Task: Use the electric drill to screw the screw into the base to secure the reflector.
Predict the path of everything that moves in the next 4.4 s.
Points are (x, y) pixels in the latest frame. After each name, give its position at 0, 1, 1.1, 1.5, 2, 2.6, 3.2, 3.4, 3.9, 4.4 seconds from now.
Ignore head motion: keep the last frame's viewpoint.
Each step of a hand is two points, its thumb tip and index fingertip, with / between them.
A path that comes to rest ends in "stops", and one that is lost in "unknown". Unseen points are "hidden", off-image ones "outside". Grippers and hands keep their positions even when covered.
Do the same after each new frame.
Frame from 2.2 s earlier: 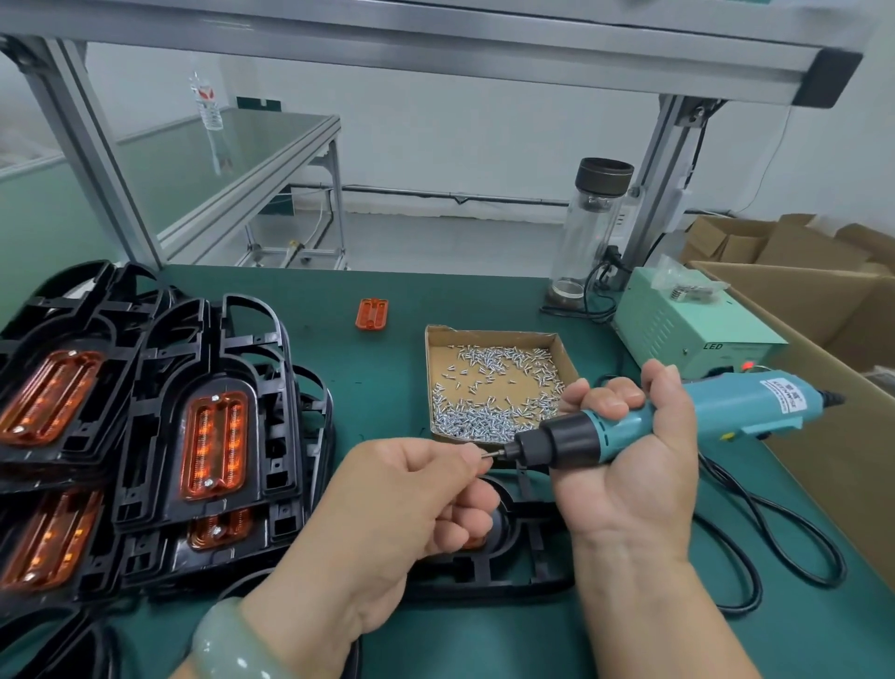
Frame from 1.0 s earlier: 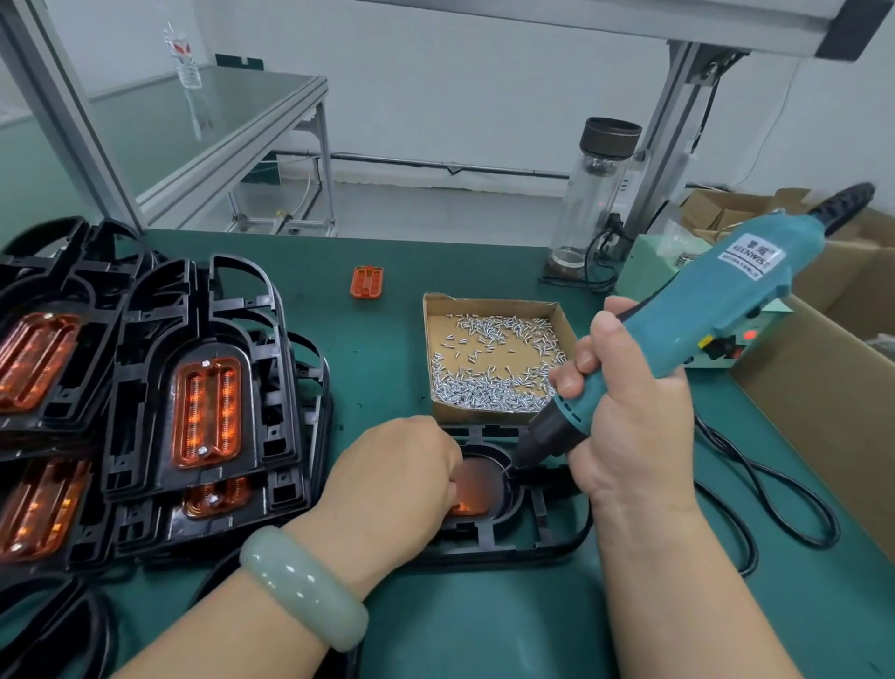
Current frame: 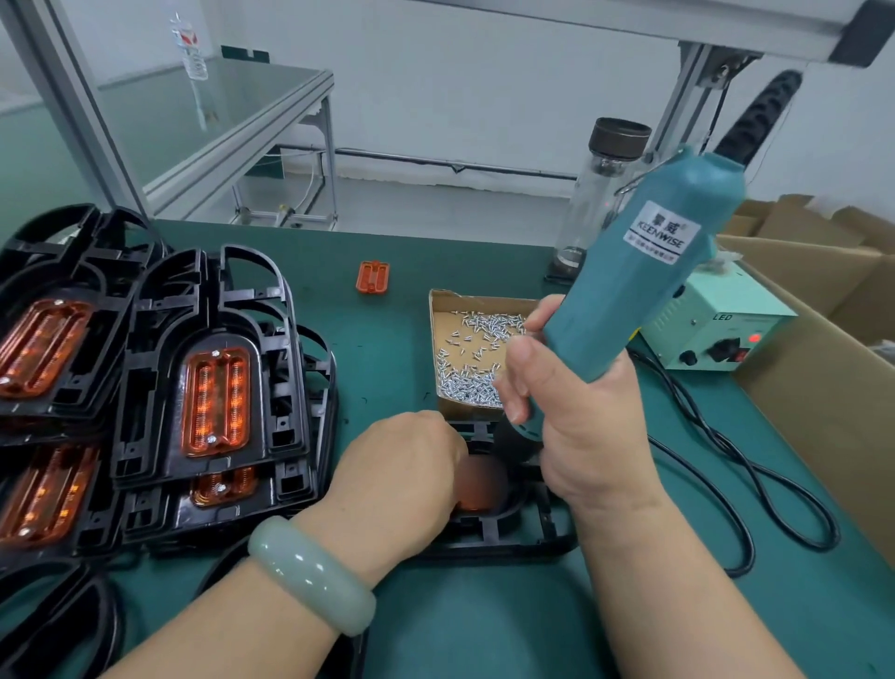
teal electric screwdriver: (632, 280) (712, 332) (705, 323) (686, 340) (697, 339) (686, 350) (679, 375) (684, 383) (678, 383) (676, 383)
black plastic base: (473, 500) (491, 493) (491, 489) stops
orange reflector: (471, 486) (483, 477) (485, 472) (477, 472) stops
left hand: (443, 469)/(454, 461) (459, 452)/(446, 475) (471, 433)/(458, 459) (494, 368)/(482, 362) (486, 353)/(499, 370) (506, 321)/(520, 323) (455, 382)/(469, 385) (466, 411)/(473, 436) (480, 406)/(485, 435) (481, 398)/(489, 435)
right hand: (509, 339)/(531, 327) (629, 321)/(633, 298) (624, 317)/(626, 300) (619, 329)/(615, 314) (626, 324)/(623, 311) (628, 325)/(625, 312) (649, 324)/(638, 342) (665, 325)/(650, 348) (656, 327)/(644, 359) (650, 324)/(646, 348)

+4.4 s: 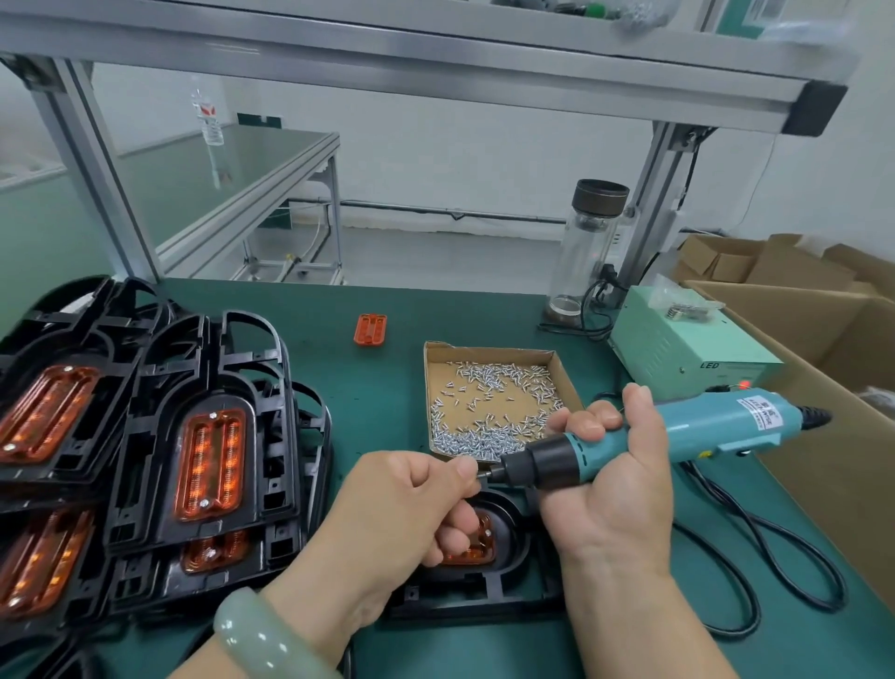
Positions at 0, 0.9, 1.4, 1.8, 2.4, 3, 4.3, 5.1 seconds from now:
teal electric screwdriver: (660, 437) (695, 425) (642, 392) (624, 383) (591, 361) (594, 357) (714, 388) (662, 433)
black plastic base: (475, 557) (500, 556) (508, 560) (507, 559) (506, 560) (506, 560) (523, 557) (212, 332)
orange reflector: (467, 542) (478, 544) (490, 550) (486, 552) (482, 553) (487, 552) (495, 549) (129, 331)
small silver screw: (478, 473) (481, 498) (466, 530) (459, 537) (444, 548) hidden hidden hidden
left hand: (469, 454)/(478, 492) (450, 529)/(447, 498) (474, 563)/(464, 512) (477, 560)/(465, 512) (480, 551)/(466, 508) (484, 548)/(467, 494) (543, 622)/(530, 467) (254, 340)/(156, 245)
right hand: (631, 378)/(629, 402) (636, 374)/(646, 389) (570, 376)/(575, 369) (546, 377)/(551, 367) (526, 379)/(499, 358) (489, 401)/(504, 387) (658, 362)/(653, 352) (763, 150)/(754, 104)

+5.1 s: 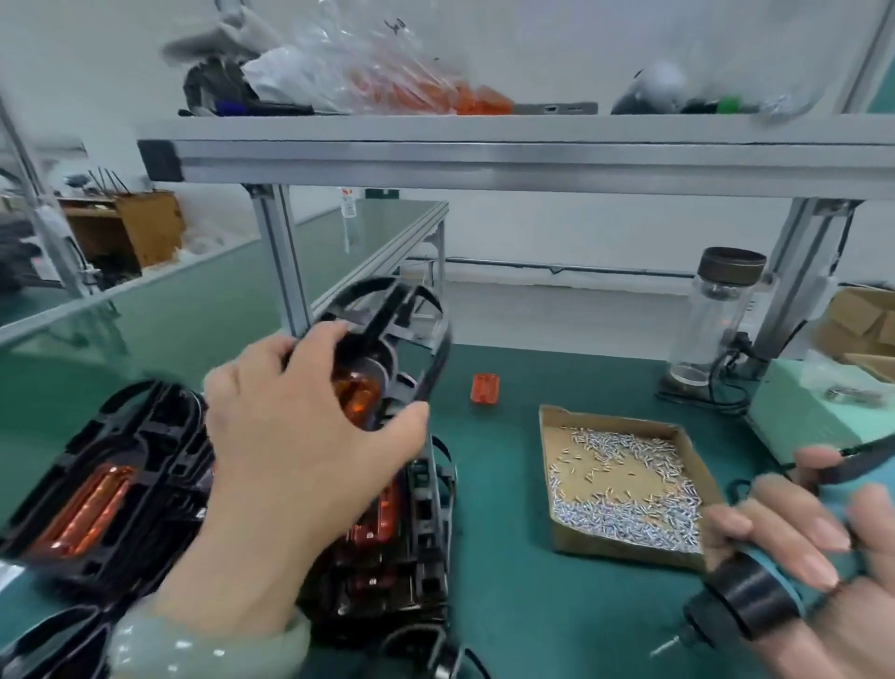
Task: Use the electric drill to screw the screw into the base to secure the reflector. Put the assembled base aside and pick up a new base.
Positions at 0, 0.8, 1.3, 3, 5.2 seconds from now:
teal electric screwdriver: (832, 539) (793, 511) (752, 519) hidden (791, 524)
black plastic base: (361, 385) (246, 503) (204, 515) (226, 517) (226, 517)
orange reflector: (352, 399) (232, 486) (166, 535) hidden (224, 576)
left hand: (424, 406)/(350, 323) (357, 411)/(261, 341) (316, 369)/(262, 327) unknown
right hand: outside (700, 464)/(665, 424) (679, 464)/(642, 428) unknown

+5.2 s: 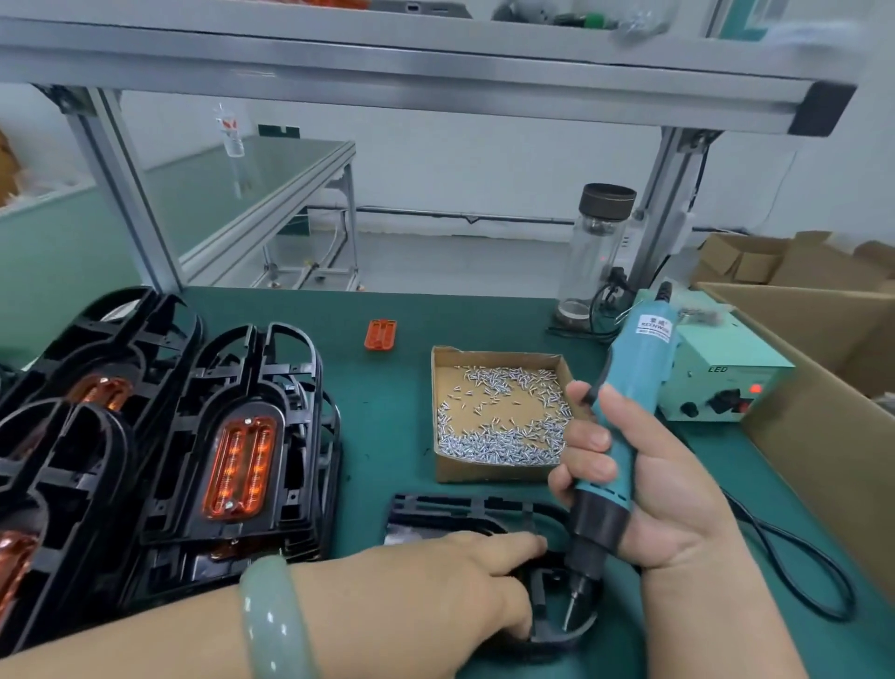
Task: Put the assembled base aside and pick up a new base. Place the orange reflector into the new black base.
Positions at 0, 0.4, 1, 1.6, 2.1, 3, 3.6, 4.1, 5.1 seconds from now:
teal electric screwdriver: (622, 427) (624, 426) (613, 424) (616, 428) (616, 405) (610, 423) (607, 418) (608, 431) (618, 429)
orange reflector: (380, 333) (380, 333) (380, 333) (380, 333) (409, 332) (526, 327) (502, 403) (461, 592) (489, 584)
right hand: (610, 390)/(575, 384) (602, 386)/(577, 384) (590, 390)/(561, 390) (588, 394)/(561, 390) (587, 393)/(559, 385) (576, 391)/(555, 386) (575, 394)/(554, 387) (577, 392)/(560, 391) (589, 389)/(569, 388)

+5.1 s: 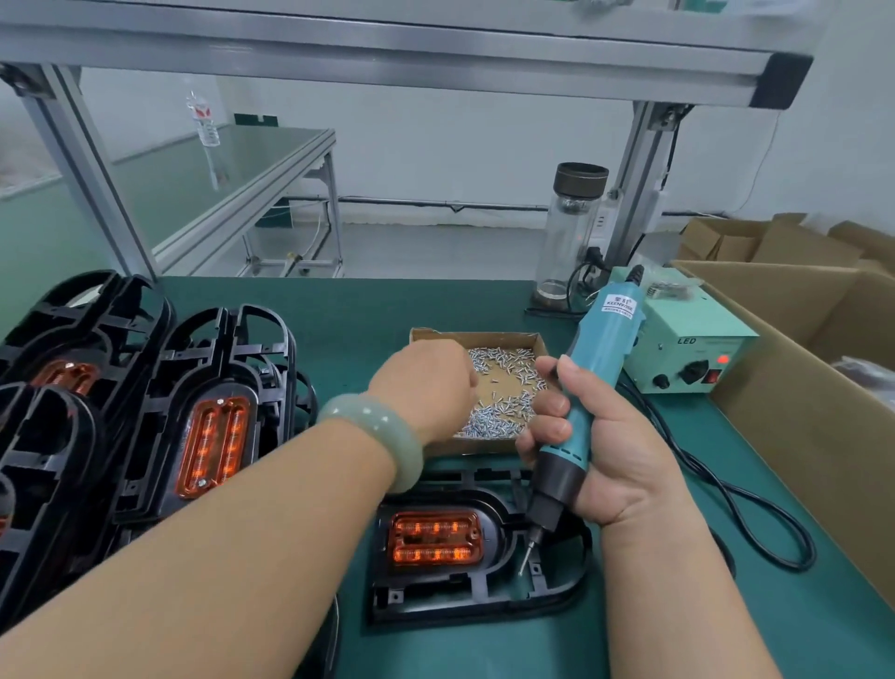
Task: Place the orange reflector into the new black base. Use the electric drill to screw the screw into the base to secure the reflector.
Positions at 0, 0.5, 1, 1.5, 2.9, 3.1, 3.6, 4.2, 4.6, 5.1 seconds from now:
teal electric screwdriver: (585, 396) (578, 392) (572, 393) (595, 395) (627, 403) (631, 403) (633, 396) (660, 373) (626, 345) (599, 336)
orange reflector: (435, 539) (435, 539) (435, 539) (435, 539) (435, 539) (435, 539) (435, 539) (453, 544) stops
small silver screw: hidden hidden hidden hidden (451, 460) (455, 459) (463, 463) (492, 501) (481, 525) (471, 534)
left hand: (469, 384)/(465, 404) (465, 377)/(464, 384) (466, 322)/(476, 320) (452, 359)/(464, 345) (442, 448)/(455, 467) (448, 452)/(459, 468) (457, 448)/(465, 481) (457, 519)/(434, 527) (461, 516)/(467, 513) (463, 512)/(478, 500)
right hand: (556, 358)/(539, 360) (547, 361)/(527, 359) (542, 356)/(527, 358) (571, 344)/(567, 351) (615, 348)/(608, 369) (620, 351)/(608, 357) (616, 352)/(608, 350) (610, 338)/(619, 348) (549, 351)/(556, 340) (514, 358)/(520, 342)

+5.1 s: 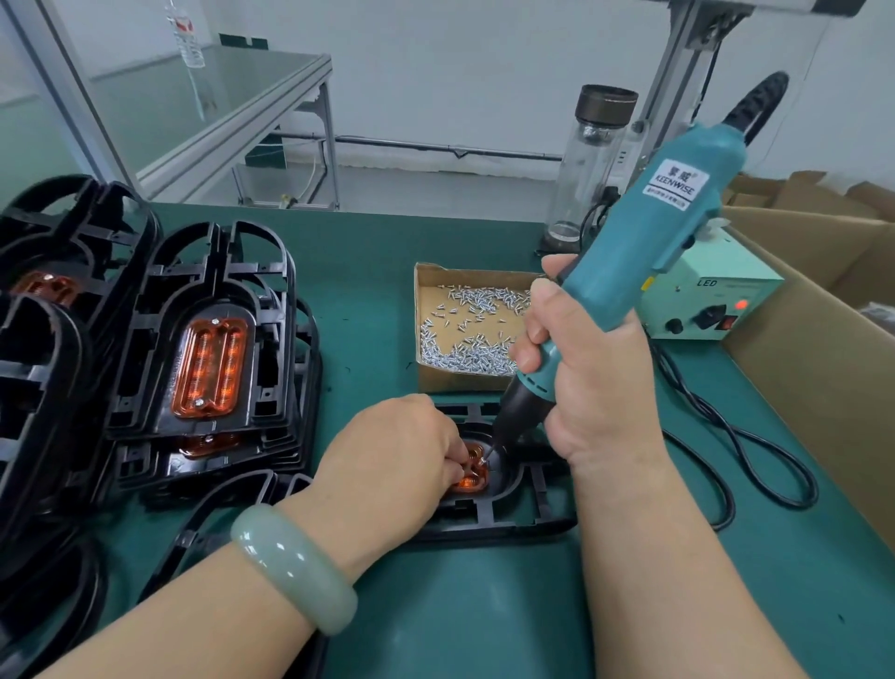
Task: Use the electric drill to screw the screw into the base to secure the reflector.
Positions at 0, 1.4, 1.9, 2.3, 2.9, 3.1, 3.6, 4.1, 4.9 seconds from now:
teal electric screwdriver: (629, 259) (635, 262) (614, 312) (592, 315) (607, 326) (622, 328) (644, 326) (650, 325) (638, 305)
small silver screw: hidden hidden hidden hidden hidden hidden (484, 411) (466, 405) (448, 446)
left hand: (469, 445)/(483, 434) (474, 442)/(465, 438) (476, 356)/(463, 379) (455, 334)/(462, 338) (467, 313)/(482, 335) (457, 413)/(472, 375) (472, 401)/(490, 398) (456, 390)/(474, 418) (439, 455)/(442, 407)
right hand: (533, 283)/(541, 267) (519, 307)/(529, 279) (595, 274)/(565, 270) (564, 280)/(537, 280) (602, 273)/(576, 273) (629, 272)/(605, 271) (652, 275)/(632, 271) (639, 278)/(625, 270) (581, 270)/(584, 270)

